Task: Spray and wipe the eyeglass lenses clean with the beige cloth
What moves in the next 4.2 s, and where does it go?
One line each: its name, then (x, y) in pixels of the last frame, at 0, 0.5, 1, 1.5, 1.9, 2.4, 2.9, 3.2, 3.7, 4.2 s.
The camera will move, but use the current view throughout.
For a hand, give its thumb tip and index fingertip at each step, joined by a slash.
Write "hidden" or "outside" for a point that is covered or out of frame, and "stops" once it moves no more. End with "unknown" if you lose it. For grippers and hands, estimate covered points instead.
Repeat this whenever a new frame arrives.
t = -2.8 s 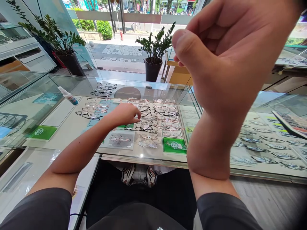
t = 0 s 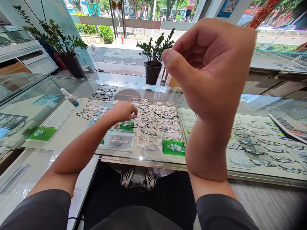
thin metal-framed eyeglasses: hidden (133, 87) (145, 34) (146, 46) (145, 46) (147, 47) (145, 48) (141, 51) (142, 52) (147, 56)
beige cleaning cloth: hidden (115, 112) (127, 102) (119, 102) (119, 103) (123, 98) (125, 103) (125, 102) (119, 98) (124, 102)
clear eyeglass lens: hidden (174, 60) (151, 60) (146, 68) (146, 71) (147, 73) (148, 74) (148, 74) (181, 33) outside
left hand: (134, 116)/(134, 117) (129, 91)/(124, 94) (142, 42)/(136, 54) (145, 53)/(139, 62) (146, 57)/(143, 62) (147, 56)/(139, 63) (143, 60)/(137, 65) (142, 62)/(133, 64) (141, 59)/(131, 66) (150, 65)/(138, 73)
right hand: (163, 53)/(173, 70) (170, 50)/(178, 64) (148, 65)/(148, 60) (143, 63)/(152, 70) (144, 64)/(155, 70) (145, 64)/(156, 69) (147, 61)/(156, 69) (146, 64)/(155, 73) (193, 34)/(190, 42) (158, 54)/outside

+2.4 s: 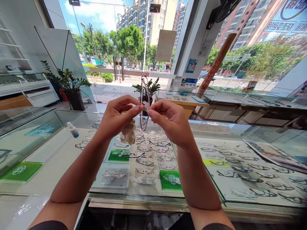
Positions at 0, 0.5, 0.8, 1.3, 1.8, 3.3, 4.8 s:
thin metal-framed eyeglasses: (144, 103) (143, 104) (141, 105) (141, 104) (144, 106) (143, 103) (159, 97)
clear eyeglass lens: (145, 117) (146, 118) (146, 118) (162, 97) (177, 84) hidden hidden
left hand: (145, 108)/(139, 110) (142, 109)/(138, 110) (142, 110)/(136, 110) (141, 108)/(134, 111) (146, 111)/(138, 115) (147, 107)/(139, 111) (142, 122)/(136, 127)
right hand: (144, 113)/(150, 115) (145, 112)/(150, 115) (145, 114)/(150, 117) (168, 99)/(167, 101) (150, 106)/(169, 84) (143, 115)/(143, 106) (154, 107)/(151, 103)

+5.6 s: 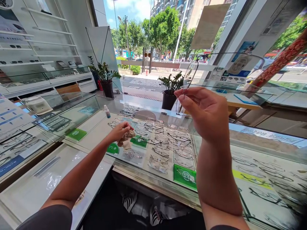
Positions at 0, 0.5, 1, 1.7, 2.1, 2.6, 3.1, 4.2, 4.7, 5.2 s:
thin metal-framed eyeglasses: (186, 88) (186, 87) (188, 89) (171, 112) (165, 119) (162, 124) (156, 127) (164, 121) stops
small spray bottle: (107, 112) (107, 112) (106, 111) (139, 105) (146, 115) (143, 118) (148, 122) (109, 100) (107, 104) (106, 108)
left hand: (131, 128)/(128, 130) (105, 111)/(104, 112) (111, 113)/(106, 111) (150, 108)/(145, 110) (155, 119)/(147, 123) (138, 104)/(143, 124) (152, 115)/(148, 129) (113, 102)/(111, 101) unknown
right hand: (179, 97)/(177, 94) (179, 97)/(178, 94) (180, 97)/(177, 95) (163, 114)/(163, 116) (162, 120)/(159, 123) (161, 121)/(158, 124) (155, 126)/(152, 129) (165, 119)/(160, 122) stops

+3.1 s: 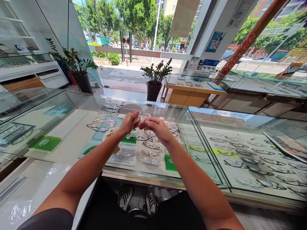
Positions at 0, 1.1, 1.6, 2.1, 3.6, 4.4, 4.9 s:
thin metal-framed eyeglasses: (145, 123) (153, 115) stops
beige cleaning cloth: (110, 139) (110, 139) (110, 139) (110, 139) (112, 141) (120, 127) (121, 125)
small spray bottle: (136, 119) (83, 96) (82, 102) (81, 107) (85, 110) stops
left hand: (139, 110)/(136, 125) (89, 98)/(87, 97) unknown
right hand: (144, 121)/(141, 125) (155, 113)/(149, 116) stops

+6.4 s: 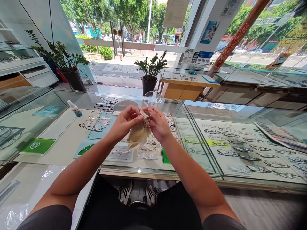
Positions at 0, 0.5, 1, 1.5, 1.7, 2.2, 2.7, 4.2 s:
thin metal-framed eyeglasses: (150, 107) (150, 107) (149, 106) (148, 106) (149, 106) (147, 107) (147, 106) (164, 59)
beige cleaning cloth: (138, 130) (138, 130) (140, 130) (141, 130) (142, 130) (143, 129) (145, 130) (153, 100)
left hand: (145, 116)/(138, 116) (145, 117)/(146, 125) (148, 122)/(149, 121) (149, 124)/(148, 123) (151, 124)/(146, 122) (148, 124)/(147, 123) (151, 127)/(148, 125) (164, 68)/(157, 88)
right hand: (148, 108)/(145, 111) (148, 108)/(144, 111) (149, 108)/(145, 112) (147, 110)/(144, 112) (148, 109)/(145, 112) (146, 111)/(143, 114) (148, 111)/(144, 113) (174, 61)/(152, 65)

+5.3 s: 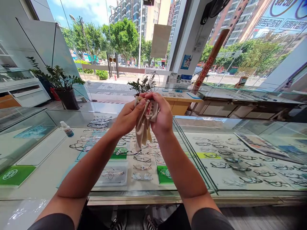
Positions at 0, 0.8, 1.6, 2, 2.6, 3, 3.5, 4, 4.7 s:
thin metal-framed eyeglasses: (149, 91) (140, 107) (142, 109) (141, 109) (141, 109) (140, 111) (137, 113) (139, 112) (143, 111)
beige cleaning cloth: (144, 120) (134, 113) (136, 118) (135, 118) (135, 116) (134, 117) stops
left hand: (150, 100)/(148, 111) (127, 86)/(132, 97) (138, 103)/(136, 102) (141, 103)/(137, 101) (141, 100)/(137, 99) (141, 98)/(136, 99) (135, 91)/(132, 98) (130, 87)/(130, 98) (141, 105)/(136, 99)
right hand: (153, 91)/(147, 98) (139, 102)/(136, 111) (139, 104)/(139, 114) (139, 103)/(139, 114) (140, 104)/(139, 114) (138, 105)/(137, 116) (134, 107)/(134, 118) (137, 106)/(138, 117) (140, 106)/(140, 116)

